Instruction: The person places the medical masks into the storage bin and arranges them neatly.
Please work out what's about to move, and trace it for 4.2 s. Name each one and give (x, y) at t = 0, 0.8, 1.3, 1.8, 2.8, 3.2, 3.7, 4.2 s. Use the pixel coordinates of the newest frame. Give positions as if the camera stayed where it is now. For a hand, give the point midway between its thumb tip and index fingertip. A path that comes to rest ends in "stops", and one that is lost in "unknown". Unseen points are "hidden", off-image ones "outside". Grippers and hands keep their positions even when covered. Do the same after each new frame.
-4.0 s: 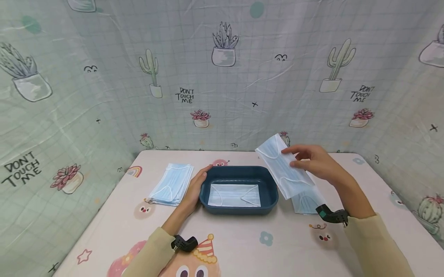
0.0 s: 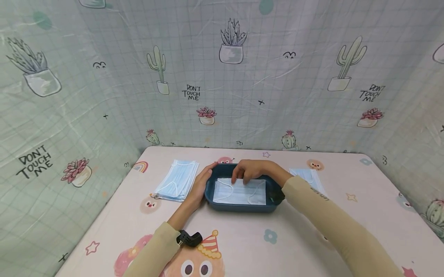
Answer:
right hand: (238, 184) (236, 184) (236, 185) (236, 182) (265, 169) (288, 170) (308, 171) (318, 174)

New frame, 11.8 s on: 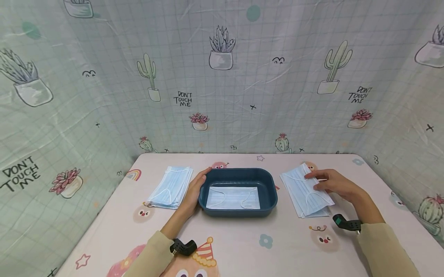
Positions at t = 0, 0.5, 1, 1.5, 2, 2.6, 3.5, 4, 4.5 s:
light blue medical mask: (308, 189) (308, 186) (308, 183) (308, 181) (308, 179) (307, 175) (307, 173) stops
right hand: (308, 183) (307, 180) (309, 177) (309, 174) (309, 172) (308, 168) (307, 165) (307, 164) (304, 164)

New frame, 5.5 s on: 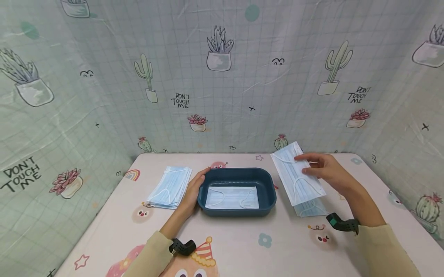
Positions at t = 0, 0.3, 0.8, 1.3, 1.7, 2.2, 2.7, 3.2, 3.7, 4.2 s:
light blue medical mask: (298, 173) (298, 173) (297, 172) (296, 173) (295, 174) (295, 173) (295, 172) (295, 173) (292, 178) (288, 175)
right hand: (298, 164) (297, 164) (297, 164) (295, 164) (294, 165) (295, 164) (295, 164) (294, 164) (292, 168) (287, 167)

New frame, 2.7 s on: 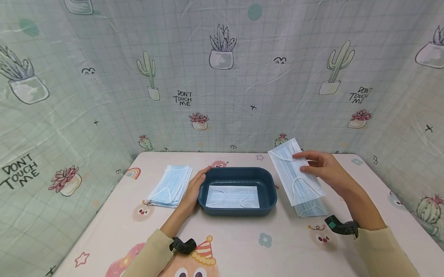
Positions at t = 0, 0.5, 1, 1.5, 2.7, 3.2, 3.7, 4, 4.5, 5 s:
light blue medical mask: (296, 172) (296, 172) (293, 177) (289, 175) (272, 170) (264, 171) (259, 172) (254, 173) (248, 173) (243, 171)
right hand: (296, 163) (296, 163) (293, 167) (288, 166) (270, 161) (262, 162) (254, 164) (251, 164) (246, 165) (240, 162)

